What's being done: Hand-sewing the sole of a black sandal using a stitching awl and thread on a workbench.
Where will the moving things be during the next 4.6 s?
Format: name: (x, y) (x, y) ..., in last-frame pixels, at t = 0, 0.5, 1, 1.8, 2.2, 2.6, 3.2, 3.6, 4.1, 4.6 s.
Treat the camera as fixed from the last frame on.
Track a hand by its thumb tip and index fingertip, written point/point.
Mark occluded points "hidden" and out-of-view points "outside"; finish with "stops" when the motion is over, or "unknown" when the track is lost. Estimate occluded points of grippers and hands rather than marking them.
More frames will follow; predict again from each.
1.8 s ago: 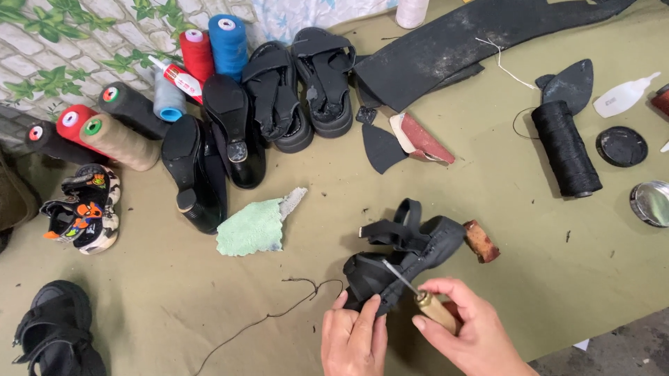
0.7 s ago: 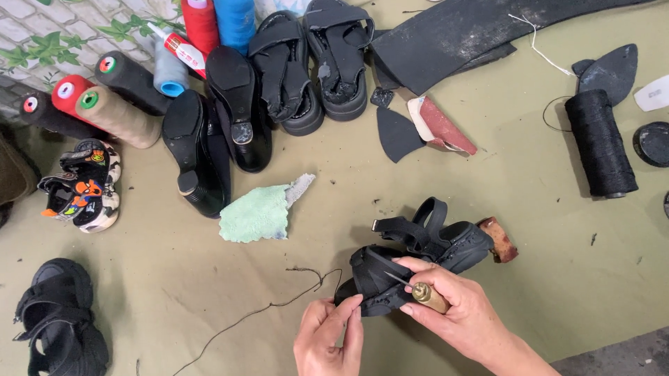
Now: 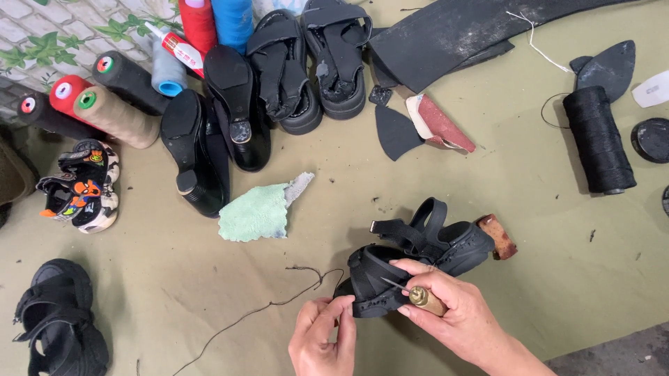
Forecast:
wooden-handled stitching awl: (419, 296) (418, 297) (417, 298) (419, 299) (429, 293) (430, 290) (433, 293) (437, 302) (457, 334) (443, 350)
long black thread: (270, 304) (269, 305) (269, 306) (268, 306) (262, 310) (249, 311) (248, 324) stops
left hand: (345, 307)/(352, 299) (342, 308)/(348, 301) (338, 309)/(343, 299) (336, 309)/(341, 298) (315, 310)/(320, 299) (262, 347)/(267, 338) (350, 337)/(332, 312) (392, 319)/(386, 300) (392, 312)/(391, 296) (396, 313)/(395, 298)
right hand: (402, 309)/(405, 296) (402, 311)/(406, 298) (400, 311)/(404, 298) (401, 312)/(405, 300) (410, 308)/(415, 297) (411, 306)/(417, 294) (413, 309)/(417, 296) (418, 317)/(421, 304) (464, 359)/(447, 314) (458, 366)/(429, 320)

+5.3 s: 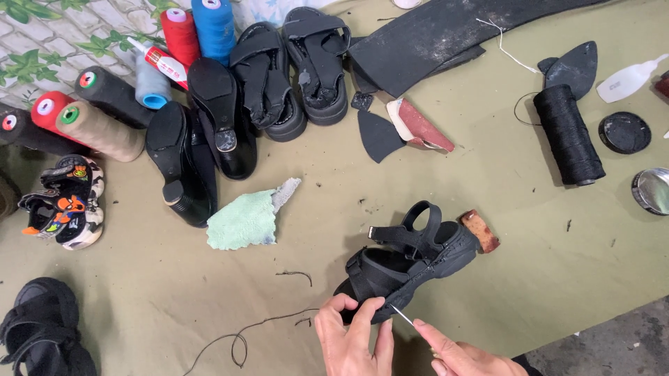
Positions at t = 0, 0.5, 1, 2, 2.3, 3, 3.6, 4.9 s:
black strappy sandal: (410, 263) (409, 264) (408, 265) (405, 254) (406, 253) (397, 248) stops
wooden-handled stitching awl: (435, 350) (439, 352) (444, 351) (416, 336) (412, 336) (403, 319) (415, 322) (419, 315)
left hand: (385, 318)/(382, 300) (385, 321)/(383, 303) (387, 321)/(382, 305) (381, 304)/(377, 296) (378, 305)/(376, 295) (367, 299)/(367, 288) (372, 306)/(369, 293) (378, 306)/(372, 288)
right hand: (453, 357)/(421, 321) (452, 359)/(423, 327) (453, 367)/(417, 334) (421, 355)/(403, 309) (418, 352)/(397, 306) (405, 329)/(390, 294) (415, 331)/(396, 295) (420, 328)/(399, 293)

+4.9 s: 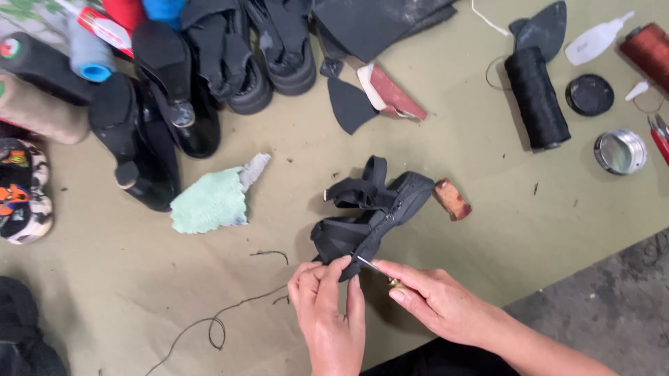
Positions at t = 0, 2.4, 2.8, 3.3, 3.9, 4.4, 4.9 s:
black strappy sandal: (372, 219) (364, 217) (366, 215) (370, 213) (356, 206) (360, 210) (350, 203)
wooden-handled stitching awl: (394, 282) (389, 275) (389, 278) (386, 285) (389, 276) (381, 280) (375, 271)
left hand: (353, 276)/(347, 258) (341, 326)/(335, 300) (350, 274)/(342, 259) (348, 267)/(342, 258) (347, 261)/(342, 256) (341, 263)/(330, 252) (330, 258)/(325, 248)
right hand: (395, 294)/(374, 262) (393, 287)/(373, 259) (392, 287)/(368, 261) (391, 284)/(361, 276) (389, 285)/(372, 262) (388, 292)/(375, 262) (375, 278)/(361, 267)

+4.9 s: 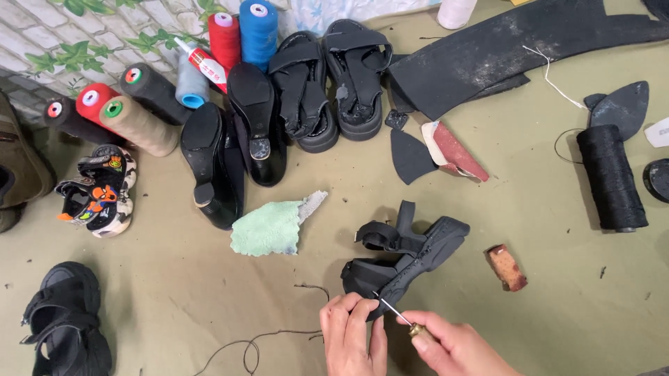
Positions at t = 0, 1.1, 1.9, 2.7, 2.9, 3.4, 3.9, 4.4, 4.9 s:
black strappy sandal: (403, 261) (398, 258) (395, 258) (419, 269) (418, 268) (410, 268) stops
wooden-handled stitching awl: (416, 330) (412, 322) (411, 313) (413, 326) (413, 331) (415, 331) (416, 330) (421, 330) (421, 331)
long black thread: (252, 341) (252, 341) (252, 341) (252, 341) (252, 341) (252, 342) (257, 342) (261, 351) (268, 355)
left hand: (377, 313)/(374, 302) (376, 310)/(373, 302) (376, 313)/(373, 302) (384, 315)/(385, 300) (371, 328)/(351, 299) (345, 327)/(334, 293) (341, 338)/(337, 318) (350, 358)/(350, 338) (361, 368)/(360, 352)
right hand: (416, 339)/(400, 322) (411, 324)/(391, 321) (432, 328)/(401, 299) (412, 336)/(414, 287) (414, 342)/(411, 293) (415, 343)/(412, 293) (416, 341)/(410, 295) (421, 344)/(416, 294) (420, 345)/(414, 295)

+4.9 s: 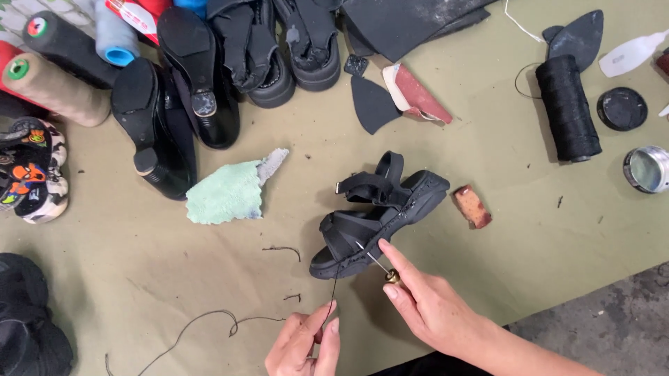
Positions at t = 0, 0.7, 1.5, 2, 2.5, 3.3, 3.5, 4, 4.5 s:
wooden-handled stitching awl: (391, 277) (392, 280) (393, 279) (395, 284) (393, 284) (389, 284) (384, 288) (379, 292) (372, 284)
long black thread: (237, 322) (249, 326) (252, 324) (209, 334) (217, 326) (231, 317) stops
left hand: (333, 320)/(331, 305) (353, 326)/(346, 307) (336, 313)/(342, 308) (302, 274)/(305, 269) (304, 285)/(302, 259) (328, 283)/(336, 281) (346, 276)/(354, 278) (350, 239)/(357, 242) (325, 242)/(330, 249)
right hand: (391, 291)/(382, 243) (390, 294)/(383, 245) (393, 293)/(385, 245) (395, 297)/(388, 252) (394, 299)/(388, 253) (391, 298)/(386, 254) (384, 302)/(381, 259) (379, 305)/(376, 264) (373, 297)/(369, 256)

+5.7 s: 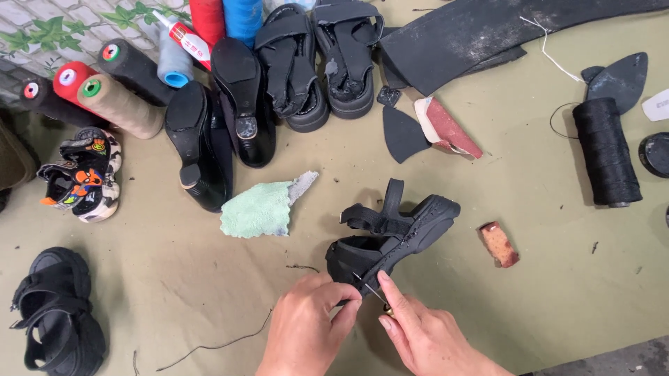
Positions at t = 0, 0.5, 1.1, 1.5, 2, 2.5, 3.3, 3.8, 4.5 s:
wooden-handled stitching awl: (387, 308) (385, 307) (386, 303) (386, 300) (395, 306) (397, 315) (394, 323) (392, 321) (402, 323)
long black thread: (259, 331) (257, 333) (236, 341) (243, 339) (266, 321) (270, 318) stops
left hand: (350, 299)/(354, 303) (358, 266)/(363, 276) (329, 261)/(338, 265) (329, 287)/(342, 287) (358, 293)/(359, 284) (355, 305)/(359, 304) (337, 321)/(355, 314) (358, 309)/(356, 300) (368, 295)/(366, 293)
right hand: (387, 320)/(387, 279) (385, 319)/(384, 280) (386, 313)/(385, 273) (386, 312)/(385, 270) (393, 320)/(393, 271) (394, 331)/(393, 280) (391, 336)/(390, 290) (390, 334)/(388, 286) (397, 331)/(396, 305)

